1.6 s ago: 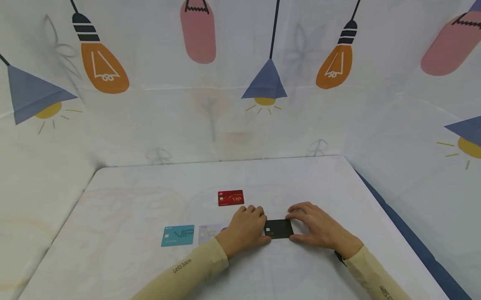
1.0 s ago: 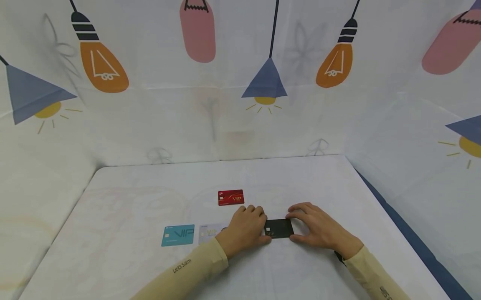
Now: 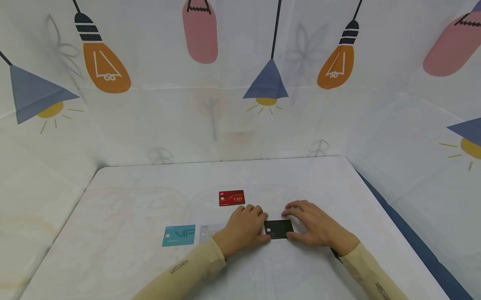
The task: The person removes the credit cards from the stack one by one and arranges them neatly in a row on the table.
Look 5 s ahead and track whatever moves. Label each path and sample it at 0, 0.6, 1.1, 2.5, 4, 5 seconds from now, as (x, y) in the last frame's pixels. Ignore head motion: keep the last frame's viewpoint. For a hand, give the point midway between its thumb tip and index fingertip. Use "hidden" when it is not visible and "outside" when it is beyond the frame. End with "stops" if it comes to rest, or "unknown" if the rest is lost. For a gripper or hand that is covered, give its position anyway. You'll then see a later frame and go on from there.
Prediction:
left hand: (269, 230) (250, 219) (233, 209) (221, 201) stops
right hand: (287, 228) (270, 218) (259, 211) (241, 199) stops

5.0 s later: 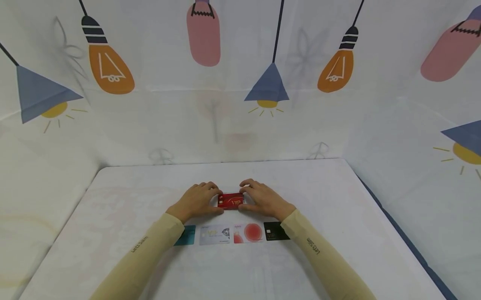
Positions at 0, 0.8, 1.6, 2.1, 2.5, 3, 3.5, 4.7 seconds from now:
red VIP card: (231, 201) (223, 205) (193, 220) (175, 228) (156, 232) (142, 237) (138, 239) (137, 242)
left hand: (222, 205) (215, 209) (185, 224) (164, 231) (146, 235) (131, 241) stops
right hand: (240, 203) (234, 210) (206, 222) (186, 230) (169, 234) (154, 240) stops

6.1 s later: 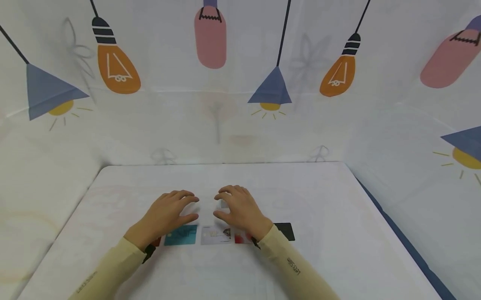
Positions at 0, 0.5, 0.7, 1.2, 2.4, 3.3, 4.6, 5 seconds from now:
silver-white patterned card: (225, 203) (225, 203) (225, 203) (237, 198) (236, 200) (238, 203) (267, 209) (280, 212)
left hand: (196, 212) (213, 206) (219, 203) (223, 202) (224, 203) (226, 206) (257, 213) (269, 215)
right hand: (214, 209) (239, 199) (244, 199) (246, 200) (244, 204) (245, 207) (277, 212) (291, 215)

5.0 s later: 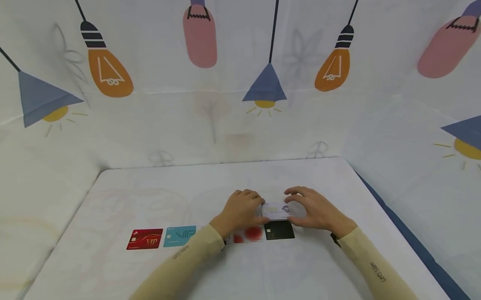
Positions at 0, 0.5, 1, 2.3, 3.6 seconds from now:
silver-white patterned card: (276, 211) (296, 219) (307, 224) (310, 228) (303, 228)
left hand: (267, 214) (286, 223) (296, 231) (301, 232) (268, 201)
right hand: (289, 213) (310, 223) (320, 226) (324, 231) (301, 203)

